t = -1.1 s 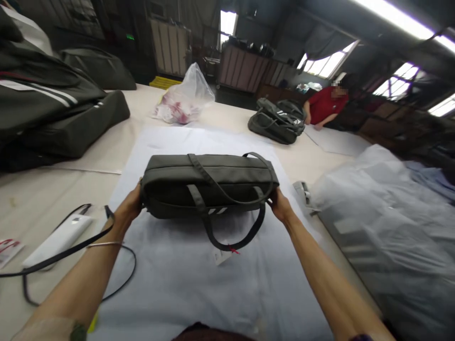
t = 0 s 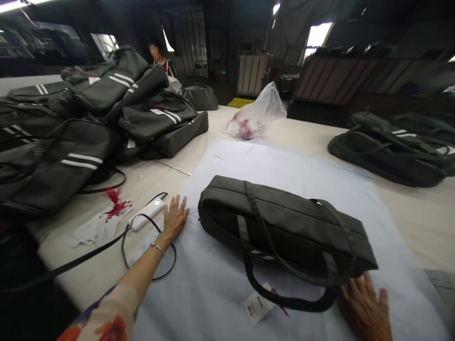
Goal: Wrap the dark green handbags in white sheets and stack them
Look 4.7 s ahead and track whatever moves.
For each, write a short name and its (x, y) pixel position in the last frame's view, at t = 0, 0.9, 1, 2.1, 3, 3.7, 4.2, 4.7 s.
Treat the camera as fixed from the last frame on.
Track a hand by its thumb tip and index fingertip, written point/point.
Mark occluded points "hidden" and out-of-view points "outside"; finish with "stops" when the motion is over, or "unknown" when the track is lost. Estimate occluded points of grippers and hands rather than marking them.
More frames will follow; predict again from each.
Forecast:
dark green handbag: (281, 230) (273, 221) (288, 228) hidden (189, 279) (212, 250) (248, 241) (265, 222)
right hand: (346, 294)/(334, 283) (341, 281)/(334, 271) (346, 288)/(342, 283) (356, 327)/outside (356, 307)/(299, 277) (329, 286)/(297, 247) (297, 173)/(301, 180) (327, 176)/(301, 180)

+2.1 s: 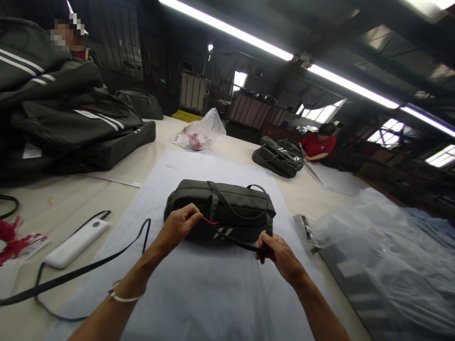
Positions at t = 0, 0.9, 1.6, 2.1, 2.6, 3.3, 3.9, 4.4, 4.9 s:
dark green handbag: (220, 212) (207, 203) (208, 201) (220, 201) (223, 203) (233, 193) (231, 192) (238, 185) (224, 185)
left hand: (203, 213)/(198, 220) (223, 225)/(229, 226) (242, 234)/(251, 225) (237, 212)/(232, 211) (220, 179)/(216, 182) (222, 228)/(223, 223) (223, 225)/(220, 225) (221, 223)/(220, 224) (209, 221)/(215, 221)
right hand: (263, 232)/(263, 246) (257, 207)/(242, 210) (250, 204)/(240, 201) (237, 174)/(239, 178) (251, 173)/(239, 178) (232, 186)/(231, 182) (230, 184)/(229, 182) (232, 182)/(229, 180) (234, 244)/(226, 231)

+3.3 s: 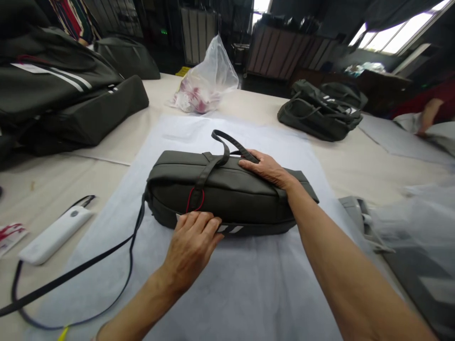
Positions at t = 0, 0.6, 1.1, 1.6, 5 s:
white wrapping sheet: (227, 251) (227, 251) (227, 251) (227, 251) (214, 174)
left hand: (221, 234)/(223, 227) (225, 225)/(219, 227) (220, 224)/(219, 226) (199, 222)/(208, 224) unknown
right hand: (240, 162)/(240, 154) (238, 157)/(237, 153) (241, 154)/(237, 152) (239, 267)/(225, 245) (242, 131)/(245, 134)

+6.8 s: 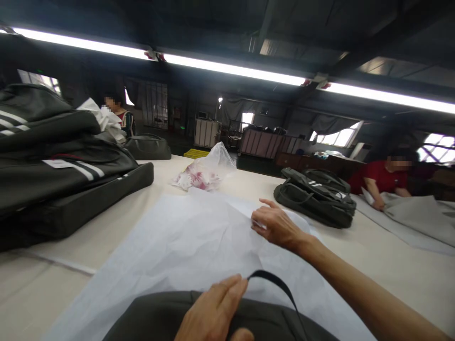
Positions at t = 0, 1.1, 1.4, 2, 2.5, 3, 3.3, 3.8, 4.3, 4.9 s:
dark green handbag: (220, 319) outside stops
white wrapping sheet: (206, 251) hidden outside outside outside outside outside hidden hidden hidden

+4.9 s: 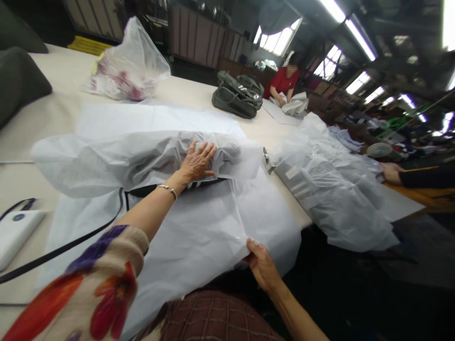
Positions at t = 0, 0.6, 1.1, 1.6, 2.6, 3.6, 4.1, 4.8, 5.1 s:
white wrapping sheet: (178, 194) (171, 174) (178, 179) (181, 181) (174, 166) (173, 167) (173, 167) (175, 167) (148, 175)
white power bank with cable: (16, 235) (16, 235) (16, 235) (16, 235) (16, 235) (16, 235) (16, 235) outside outside
left hand: (213, 172)/(217, 148) (206, 163)/(217, 151) (214, 172)/(216, 148) (214, 173)/(216, 149) (173, 162)/(175, 150) (43, 152)/(25, 147) unknown
right hand: (249, 240)/(244, 241) (232, 133)/(232, 142) (244, 201)/(237, 158) (243, 184)/(232, 186) (210, 133)/(214, 138) unknown

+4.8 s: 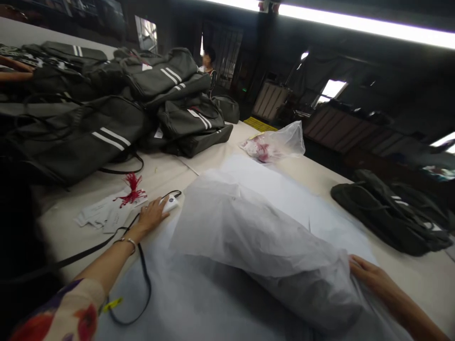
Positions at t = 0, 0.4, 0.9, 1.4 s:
white wrapping sheet: (267, 246) (243, 236) (242, 234) (255, 234)
white power bank with cable: (164, 207) (171, 180) (219, 200) (219, 200)
left hand: (166, 211)/(167, 197) (163, 181)/(162, 179) unknown
right hand: (342, 261)/(340, 263) (341, 258)/(348, 267) (345, 259)/(345, 263) (346, 259)/(350, 265)

